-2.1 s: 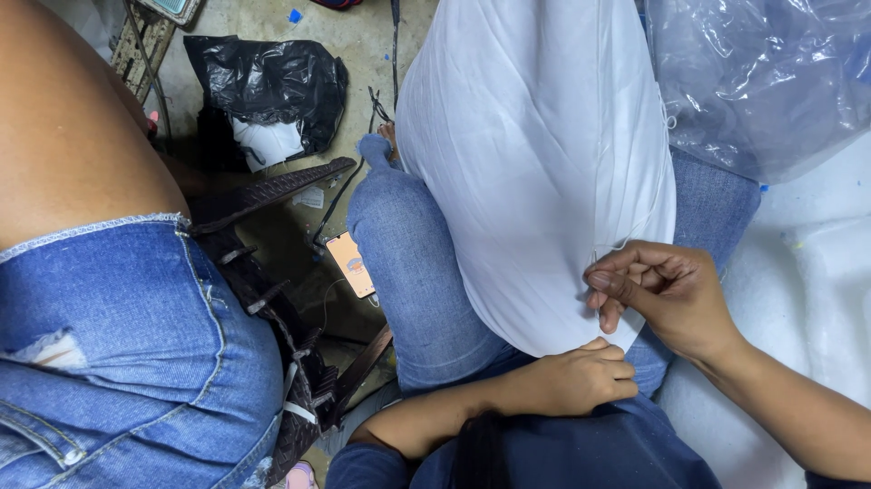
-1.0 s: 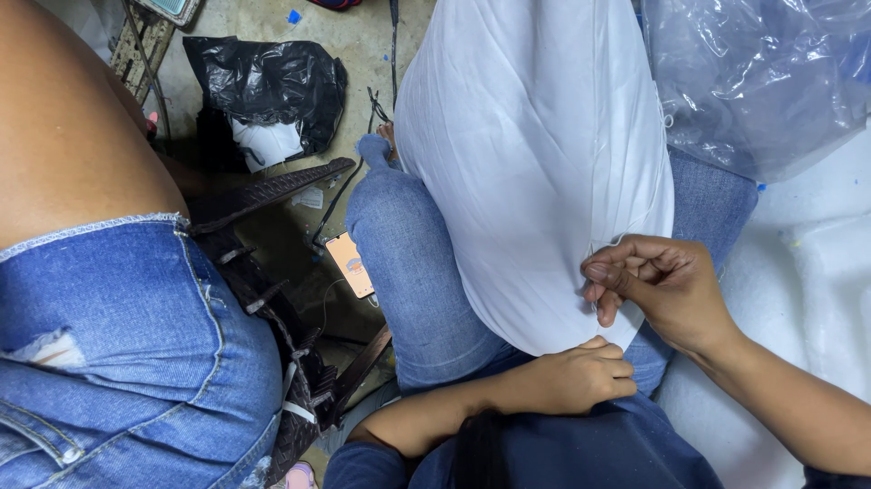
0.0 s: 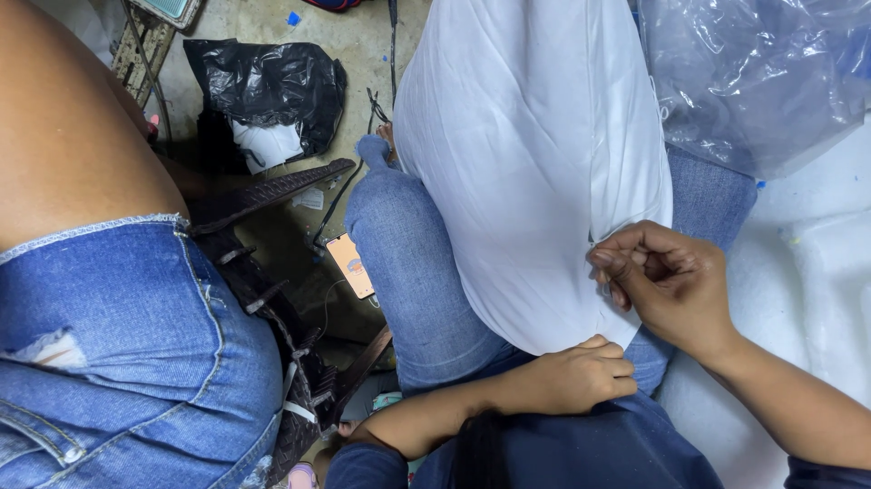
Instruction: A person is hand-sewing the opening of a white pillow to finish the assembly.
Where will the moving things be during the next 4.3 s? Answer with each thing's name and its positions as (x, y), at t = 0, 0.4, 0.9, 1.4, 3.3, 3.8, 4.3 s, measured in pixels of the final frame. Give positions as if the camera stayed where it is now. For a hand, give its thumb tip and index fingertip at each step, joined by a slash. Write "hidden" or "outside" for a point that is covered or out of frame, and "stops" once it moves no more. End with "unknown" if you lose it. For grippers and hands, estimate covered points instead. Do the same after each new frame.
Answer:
sewing needle with white thread: (592, 243) (597, 255) (601, 263) (606, 268) hidden hidden hidden
right hand: (600, 253)/(596, 262) (609, 259)/(607, 267) (607, 278)/(609, 262) (609, 284)/(614, 273) (663, 209)/(674, 244) unknown

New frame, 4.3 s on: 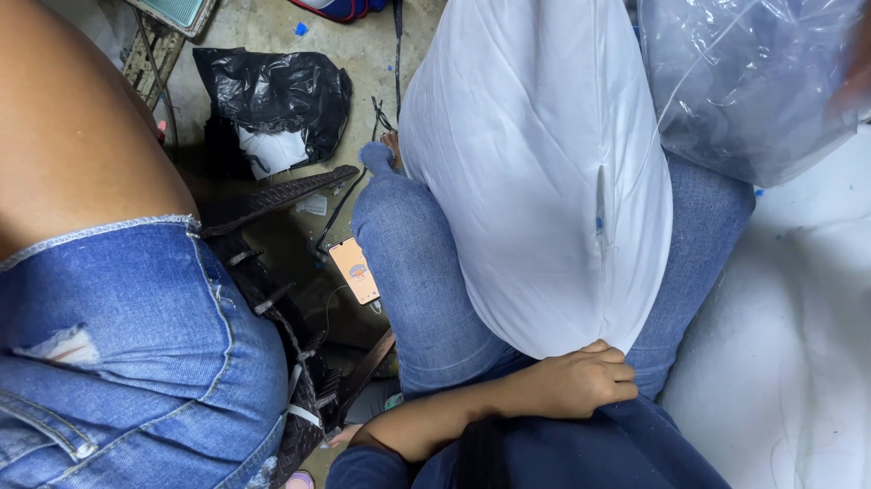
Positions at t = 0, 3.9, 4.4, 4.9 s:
white pillow: (539, 177) (548, 183) (556, 178) (558, 174)
left hand: (606, 386)/(615, 402) (612, 394)/(619, 404) (617, 384)/(620, 401) (621, 371)/(614, 387)

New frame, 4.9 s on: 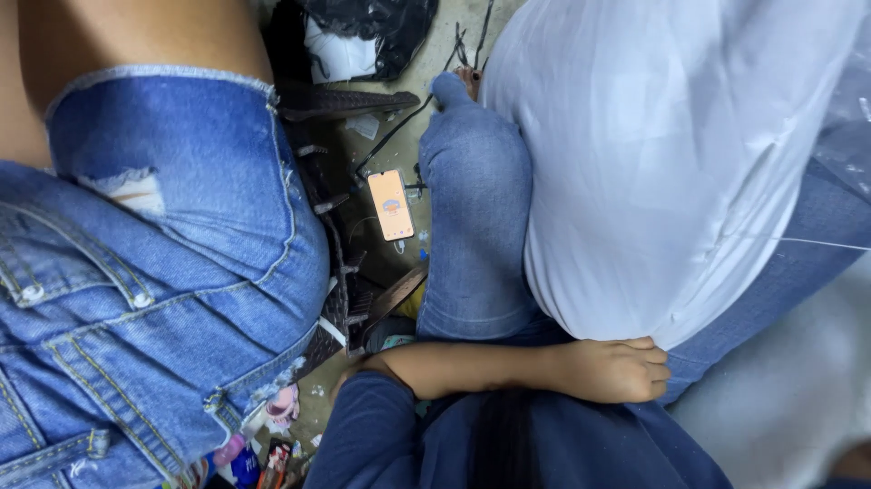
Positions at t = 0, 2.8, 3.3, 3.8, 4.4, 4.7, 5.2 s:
white pillow: (651, 156) (669, 133) (660, 146) (662, 139) stops
sewing needle with white thread: hidden hidden (706, 202) (718, 210) stops
left hand: (653, 375)/(640, 387) (764, 210)/(771, 94) (737, 210)/(765, 103) (749, 218)/(743, 102) (730, 182)/(728, 158) (738, 190)/(736, 158) (739, 193)/(738, 151)

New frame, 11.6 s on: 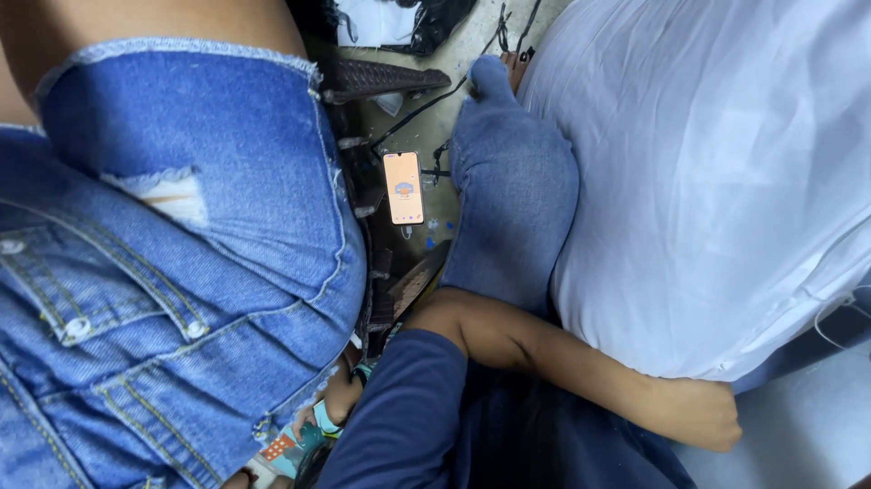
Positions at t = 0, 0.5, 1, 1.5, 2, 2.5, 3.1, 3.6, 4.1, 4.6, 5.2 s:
white pillow: (701, 183) (691, 190) (674, 192) (684, 192) (687, 196) (688, 197) (688, 197) (687, 196) (671, 189) (669, 189) (664, 186)
sewing needle with white thread: hidden (799, 349) (756, 321) (756, 314) (758, 313) (760, 315) (760, 315) (750, 308) (763, 312) (757, 311) (755, 310)
left hand: (700, 399)/(695, 428) (680, 404)/(676, 425) (682, 399)/(679, 415) (677, 401)/(675, 418) (679, 402)/(675, 418) (676, 401)/(673, 417) (674, 402)/(674, 416) (676, 401)/(679, 415) (683, 405)/(677, 420) (685, 398)/(682, 418) (681, 398)/(679, 418)

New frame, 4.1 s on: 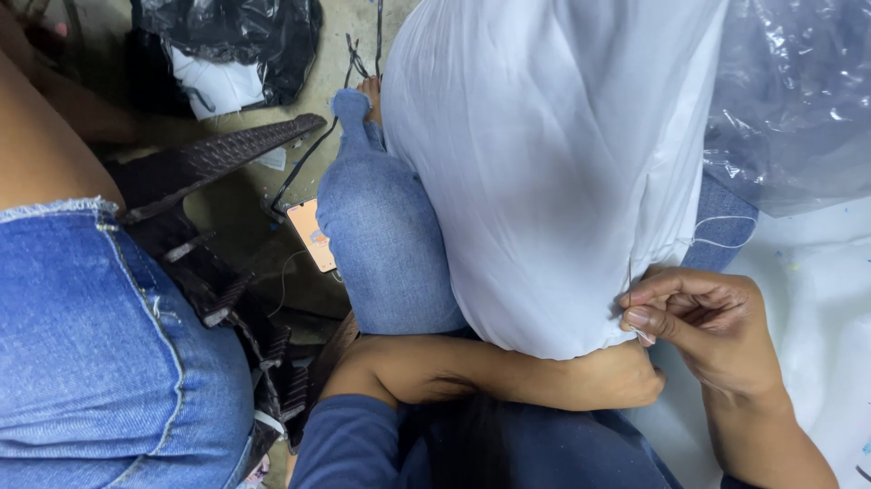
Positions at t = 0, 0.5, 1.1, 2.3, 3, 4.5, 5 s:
white pillow: (551, 166) (547, 167) (544, 165) (545, 163) (540, 157) stops
sewing needle with white thread: (630, 277) (626, 277) (623, 278) (637, 289) (634, 294) hidden hidden
left hand: (624, 363)/(623, 379) (622, 357)/(623, 377) (620, 356)/(623, 377) (622, 358)/(624, 374) (624, 358)/(631, 368) (605, 357)/(624, 383) (600, 360)/(620, 386)
right hand: (629, 315)/(625, 302) (636, 315)/(634, 290) (634, 312)/(630, 288) (631, 312)/(629, 308) (633, 310)/(631, 312) (833, 238)/(825, 257) unknown

